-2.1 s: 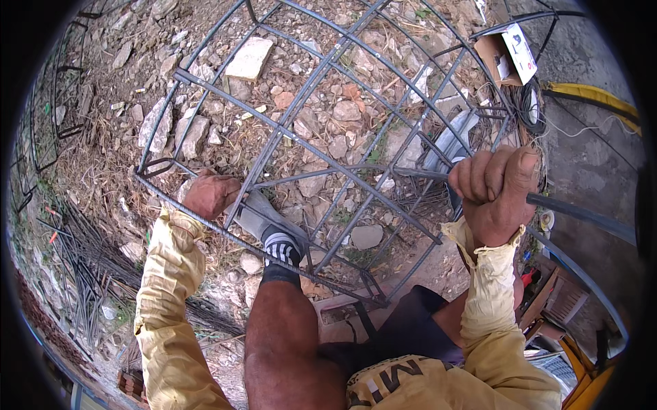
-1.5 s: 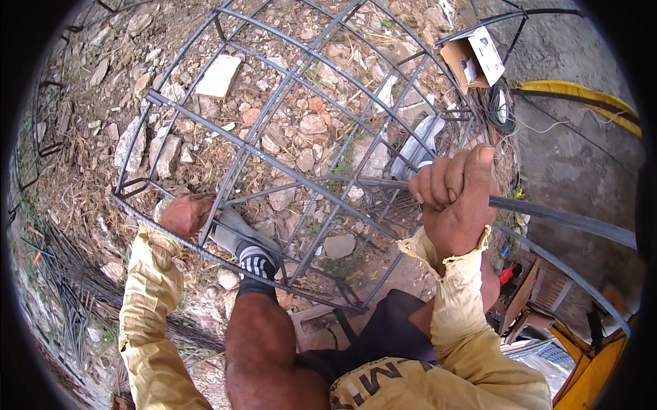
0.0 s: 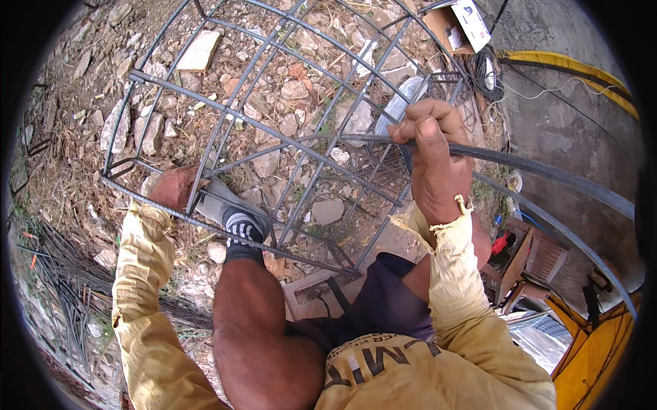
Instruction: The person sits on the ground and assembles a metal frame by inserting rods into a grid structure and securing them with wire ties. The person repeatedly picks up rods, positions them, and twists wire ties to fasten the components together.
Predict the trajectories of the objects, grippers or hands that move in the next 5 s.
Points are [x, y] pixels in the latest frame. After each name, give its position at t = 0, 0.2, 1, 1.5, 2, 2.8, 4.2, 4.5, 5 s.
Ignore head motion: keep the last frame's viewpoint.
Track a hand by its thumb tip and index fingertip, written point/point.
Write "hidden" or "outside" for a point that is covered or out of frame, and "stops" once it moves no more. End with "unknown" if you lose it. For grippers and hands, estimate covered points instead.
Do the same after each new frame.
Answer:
long steel rebar rod: [382, 139] [385, 137] [389, 146] [391, 127] [376, 115] [347, 137] [376, 138] [386, 125] [403, 141]
metal tying pliers: hidden hidden hidden hidden [370, 241] [243, 178] hidden hidden hidden
left hand: [203, 188]/[204, 175] [204, 186]/[206, 173] [207, 185]/[202, 181] [208, 181]/[205, 178] [209, 179]/[205, 172] [206, 182]/[201, 184] [196, 204]/[189, 205] [191, 202]/[190, 198] [166, 231]/[158, 227]
right hand: [426, 115]/[411, 118] [435, 204]/[417, 185] [330, 193]/[335, 190] [297, 198]/[299, 188] [354, 249]/[350, 223] [249, 200]/[251, 177] [546, 129]/[488, 158] [522, 109]/[475, 138] [467, 68]/[449, 119]

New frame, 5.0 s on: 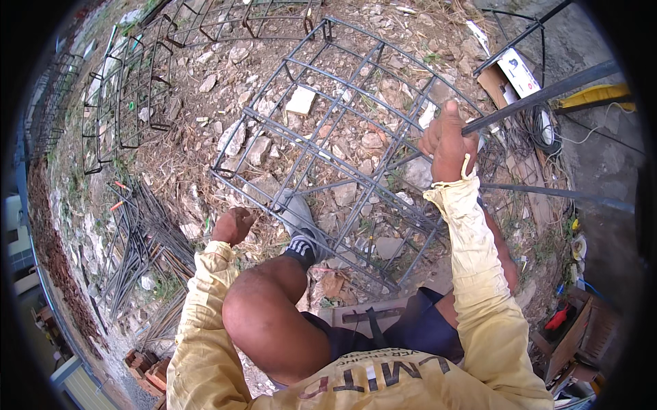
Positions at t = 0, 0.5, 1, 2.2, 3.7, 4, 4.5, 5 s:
long steel rebar rod: [416, 156] [410, 155] [408, 164] [411, 161] [422, 166] [414, 174] [414, 172] [423, 161]
left hand: [254, 214]/[248, 212] [303, 185]/[316, 191] [290, 196]/[295, 193] [286, 195]/[296, 184] [288, 191]/[300, 179] [287, 191]/[303, 179] [287, 190]/[300, 176] [286, 190]/[298, 176]
right hand: [451, 101]/[449, 141] [441, 99]/[442, 136] [467, 115]/[462, 153] [465, 101]/[463, 141] [457, 127]/[452, 158] [443, 137]/[445, 174] [425, 128]/[436, 168] [413, 123]/[417, 134]

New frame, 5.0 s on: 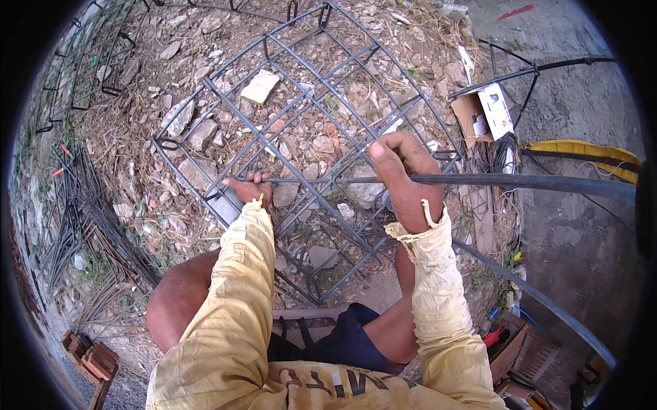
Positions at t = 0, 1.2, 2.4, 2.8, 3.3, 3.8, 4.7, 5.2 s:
long steel rebar rod: [375, 180] [383, 179] [370, 161] [372, 172] [366, 172] [372, 170] [390, 167] hidden
metal tying pliers: hidden hidden hidden hidden [321, 217] [376, 274] [249, 184] [252, 179]
left hand: [224, 182]/[239, 169] [233, 178]/[256, 172] [224, 177]/[242, 168] [230, 177]/[249, 170] [226, 178]/[243, 172] [224, 182]/[242, 169] [230, 182]/[246, 165] unknown

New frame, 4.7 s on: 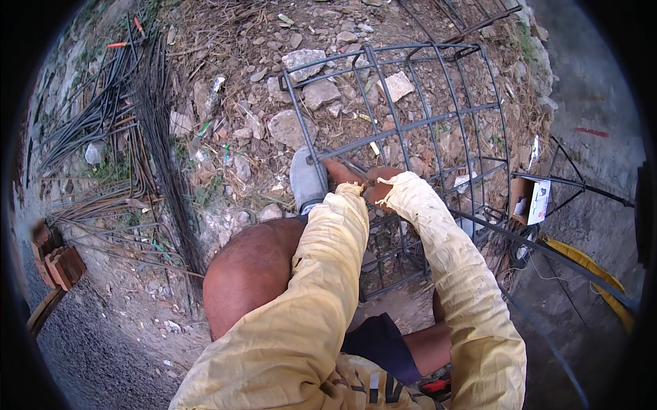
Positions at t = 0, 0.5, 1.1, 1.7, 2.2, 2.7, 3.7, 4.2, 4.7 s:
metal tying pliers: [356, 171] [355, 167] [355, 169] [360, 174] [356, 170] [360, 172] [368, 201] [374, 169] [348, 168]
right hand: [369, 197]/[374, 190] [359, 193]/[361, 178] [365, 188]/[374, 188] [367, 193]/[376, 189] [359, 182]/[377, 183] [368, 191]/[378, 194] [359, 182]/[362, 192] [360, 195]/[374, 188] [349, 194]/[356, 170]

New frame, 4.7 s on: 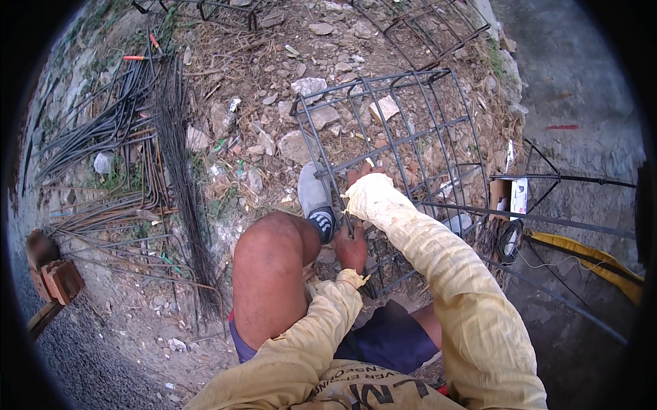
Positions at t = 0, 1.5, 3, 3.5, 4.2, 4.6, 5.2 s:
metal tying pliers: [351, 176] [353, 177] [349, 176] [361, 184] [355, 182] [363, 188] [452, 236]
left hand: [358, 225]/[351, 229] [357, 222]/[353, 227] [356, 222]/[352, 225] [357, 223]/[353, 228] [357, 221]/[353, 224] [355, 228]/[352, 228] [360, 244]/[336, 236]
right hand: [354, 197]/[357, 178] [361, 195]/[372, 185] [350, 184]/[362, 194] [357, 192]/[357, 210] [350, 191]/[356, 201] [360, 191]/[354, 193] [450, 250]/[445, 249]

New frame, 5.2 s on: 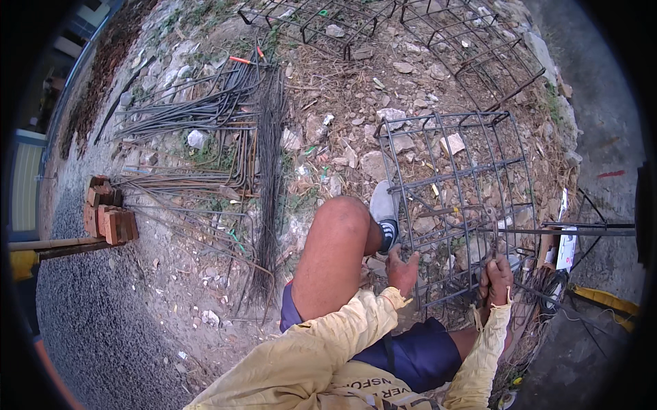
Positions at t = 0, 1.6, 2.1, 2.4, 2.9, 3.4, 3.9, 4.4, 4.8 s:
metal tying pliers: [495, 249] [451, 242] hidden hidden hidden hidden hidden hidden hidden
thin tie wire: hidden [249, 278] [103, 383] hidden hidden [112, 327] hidden hidden hidden
left hand: [415, 253]/[396, 245] [245, 280]/[248, 279] [105, 387]/[104, 381] unknown
right hand: [492, 261]/[488, 262] [459, 229]/[457, 221] [485, 230]/[480, 202] [518, 403]/[571, 378] [546, 277]/[566, 235] [499, 386]/[499, 370] [490, 333]/[490, 320] [584, 345]/[582, 342] [603, 281]/[597, 270]

